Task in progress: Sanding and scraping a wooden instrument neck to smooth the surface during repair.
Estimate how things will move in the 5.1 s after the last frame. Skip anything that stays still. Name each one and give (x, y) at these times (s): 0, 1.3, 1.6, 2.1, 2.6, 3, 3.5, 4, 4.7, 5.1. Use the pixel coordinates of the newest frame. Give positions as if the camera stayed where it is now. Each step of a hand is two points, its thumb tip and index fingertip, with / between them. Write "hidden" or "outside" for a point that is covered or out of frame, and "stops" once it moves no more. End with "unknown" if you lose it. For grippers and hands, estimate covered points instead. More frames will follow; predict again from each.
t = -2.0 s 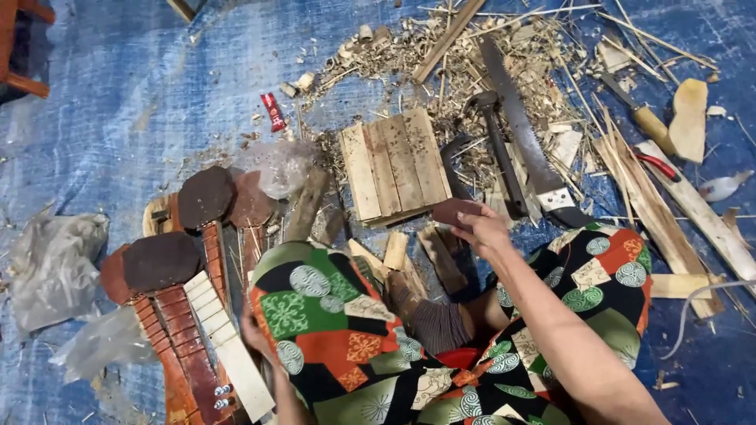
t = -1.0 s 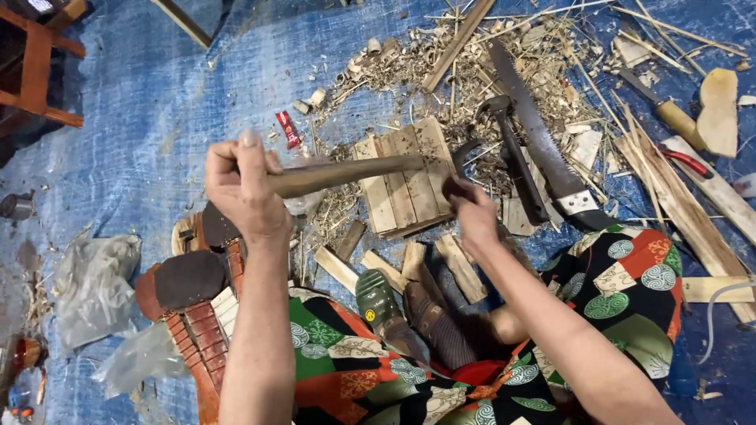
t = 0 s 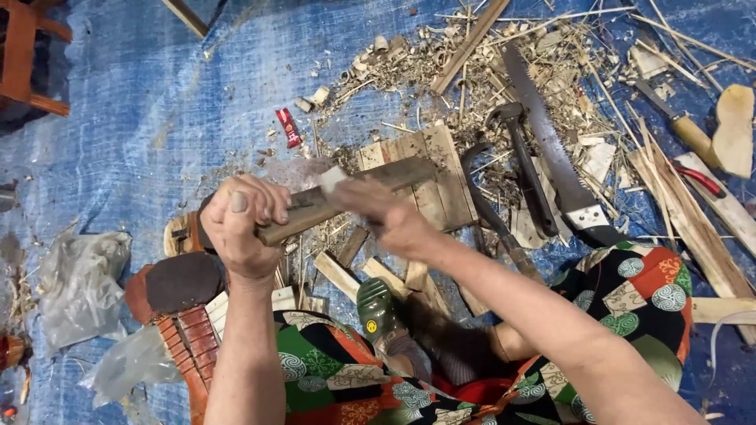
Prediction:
wooden instrument neck: (331, 198) (325, 209) (325, 203) (326, 200) (318, 209) (316, 204) (305, 193) (310, 192) (333, 195) (334, 195)
small reddish-brown sandpaper piece: (334, 182) (313, 191) (401, 165) (297, 187) (410, 176) (348, 174) (345, 184) (416, 190) (420, 183) (372, 185)
left hand: (237, 193)/(262, 218) (233, 195)/(258, 221) (230, 194)/(256, 218) (224, 192)/(255, 215) (223, 192)/(253, 217) (217, 191)/(249, 215) (203, 154)/(195, 159) (212, 156)/(202, 155) (223, 168)/(224, 176) (233, 167)/(243, 176)
right hand: (371, 202)/(337, 188) (356, 204)/(326, 192) (397, 181)/(383, 166) (347, 221)/(301, 200) (409, 187)/(390, 168) (371, 214)/(346, 196) (359, 196)/(346, 176) (419, 204)/(402, 181) (424, 198)/(409, 176) (384, 207)/(366, 168)

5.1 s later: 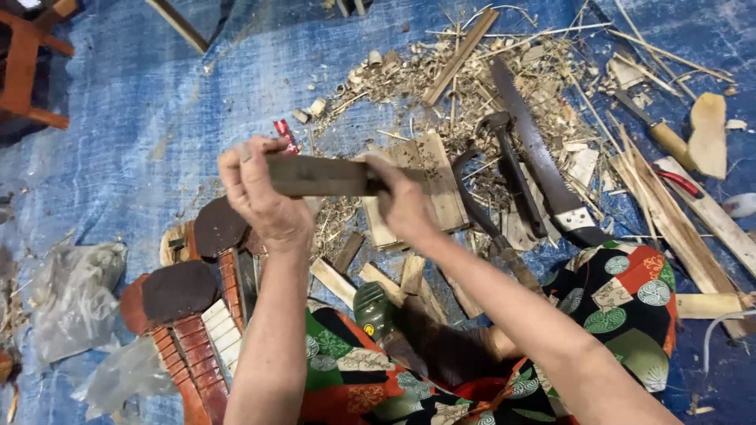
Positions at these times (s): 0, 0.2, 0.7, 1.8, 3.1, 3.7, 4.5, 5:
small reddish-brown sandpaper piece: (371, 175) (363, 148) (401, 178) (368, 172) (331, 165) (354, 157) (373, 174) (401, 180)
left hand: (241, 147)/(251, 157) (231, 147)/(256, 160) (218, 152)/(244, 166) (222, 156)/(243, 171) (246, 163)/(259, 170) (257, 168)/(267, 175) (235, 145)/(250, 148) (252, 143)/(248, 155)
right hand: (383, 196)/(365, 158) (380, 189)/(356, 160) (410, 194)/(405, 163) (385, 190)/(362, 172) (368, 196)/(338, 173) (386, 199)/(361, 163) (398, 201)/(374, 168) (415, 198)/(397, 173)

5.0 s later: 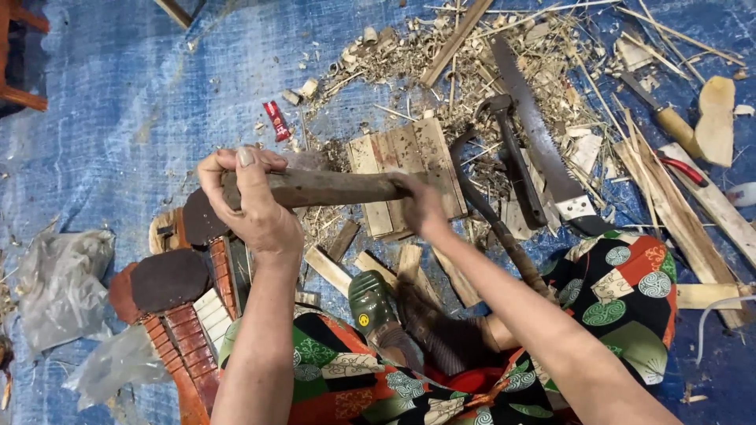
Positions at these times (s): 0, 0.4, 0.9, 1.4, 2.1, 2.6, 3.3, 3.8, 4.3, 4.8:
wooden instrument neck: (328, 189) (333, 188) (318, 191) (334, 199) (339, 200) (315, 183) (329, 176) (334, 179) (331, 177) (321, 178)
small reddish-brown sandpaper piece: (397, 183) (397, 176) (329, 170) (402, 183) (383, 178) (432, 177) (415, 170) (401, 166) (373, 174) (413, 178)
left hand: (242, 151)/(238, 163) (240, 149)/(238, 161) (250, 154)/(248, 165) (259, 160)/(251, 173) (292, 170)/(282, 167) (249, 136)/(241, 142) (261, 138)/(256, 139) (278, 144)/(267, 143) (259, 146)/(250, 145) (245, 144)/(240, 146)
right hand: (412, 201)/(393, 175) (404, 199)/(383, 175) (368, 209)/(337, 177) (408, 197)/(398, 181) (403, 192)/(379, 174) (434, 194)/(425, 180) (412, 187)/(399, 166) (404, 186)/(388, 159) (379, 196)/(360, 166) (412, 195)/(401, 174)

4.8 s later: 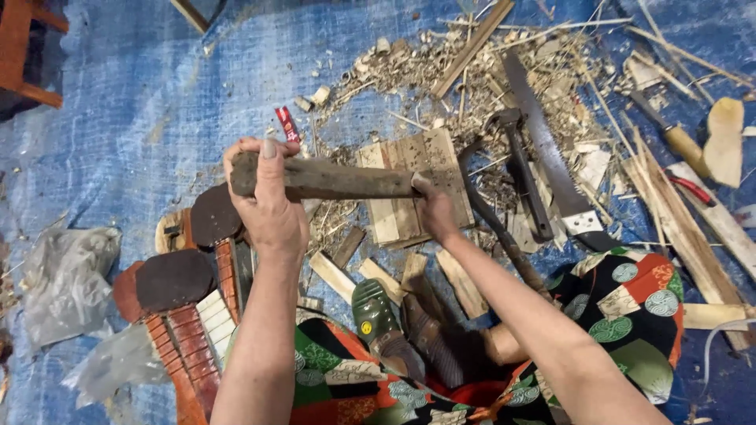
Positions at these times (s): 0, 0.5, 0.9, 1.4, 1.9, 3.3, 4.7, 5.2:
wooden instrument neck: (337, 181) (338, 177) (336, 177) (337, 180) (345, 181) (340, 180) (350, 179) (359, 185)
small reddish-brown sandpaper piece: (419, 183) (397, 169) (369, 171) (410, 178) (423, 180) (427, 178) (424, 179) (415, 180)
left hand: (264, 144)/(259, 146) (260, 140)/(256, 143) (277, 143)/(270, 145) (281, 149)/(273, 148) (304, 158)/(283, 135) (306, 164)/(288, 164) (315, 169)/(278, 146) (341, 190)/(307, 155)
right hand: (418, 200)/(407, 178) (396, 195)/(381, 165) (385, 198)/(365, 164) (411, 189)/(399, 170) (420, 186)/(409, 164) (429, 196)/(418, 172) (433, 191)/(417, 170) (418, 189)/(404, 165)

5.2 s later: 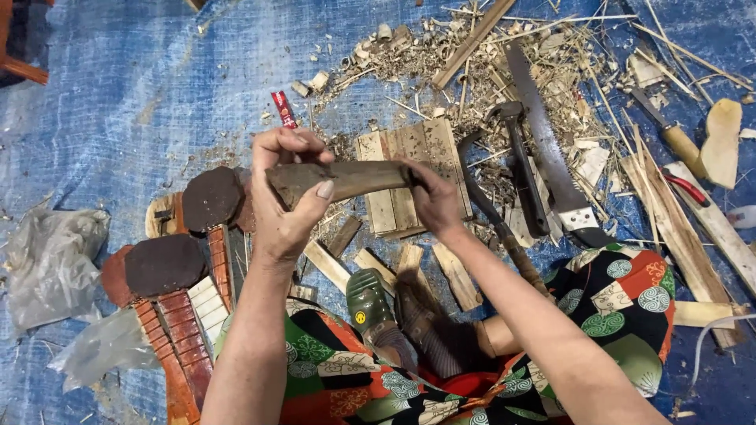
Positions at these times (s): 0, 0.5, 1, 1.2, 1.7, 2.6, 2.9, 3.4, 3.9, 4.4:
wooden instrument neck: (352, 178) (357, 177) (352, 175) (352, 180) (352, 182) (348, 182) (350, 187) (391, 203) (427, 233) (451, 212)
small reddish-brown sandpaper piece: (409, 174) (384, 177) (459, 141) (390, 167) (422, 169) (382, 162) (413, 163) (430, 200) (451, 214) (455, 265)
left hand: (333, 183)/(298, 147) (334, 185)/(303, 145) (337, 192)/(314, 151) (338, 191)/(315, 151) (332, 199)/(311, 159) (332, 202)/(310, 159) (330, 202)/(309, 163) (387, 250)/(368, 197) (476, 354)/(474, 294) (384, 205)/(363, 166)
right hand: (412, 182)/(398, 158) (402, 177)/(386, 157) (461, 167)/(461, 138) (419, 179)/(405, 152) (428, 181)/(412, 167) (400, 176)/(375, 162) (419, 174)/(402, 168) (441, 216)/(446, 211) (457, 205)/(453, 212) (478, 250)/(472, 242)

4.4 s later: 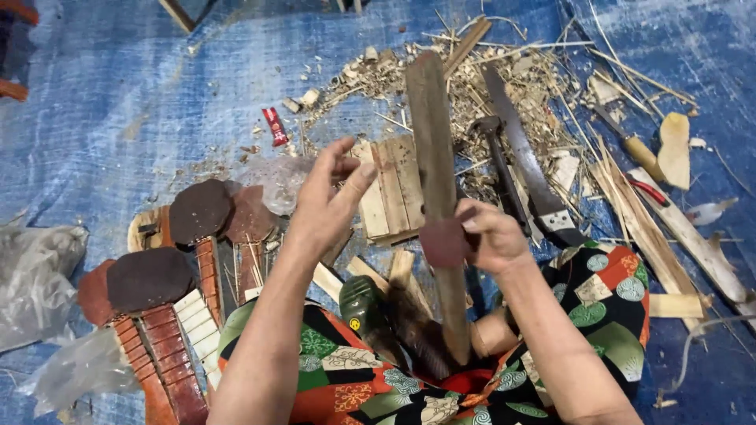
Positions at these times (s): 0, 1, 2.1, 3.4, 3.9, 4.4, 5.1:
wooden instrument neck: (439, 195) (349, 150) (334, 157) stops
small reddish-brown sandpaper piece: (444, 243) (475, 190) (411, 194) (428, 188) (397, 184) stops
left hand: (382, 176)/(360, 147) (311, 97)/(275, 81) (259, 87)/(249, 85) (270, 94)/(262, 91) (275, 105)/(267, 98) (270, 106)/(261, 97) (274, 113)/(263, 102)
right hand: (464, 228)/(459, 221) (482, 181)/(486, 171) (408, 205)/(402, 183) (430, 200)/(434, 195) (405, 201)/(391, 177) (400, 197)/(389, 174) (399, 203)/(386, 181)

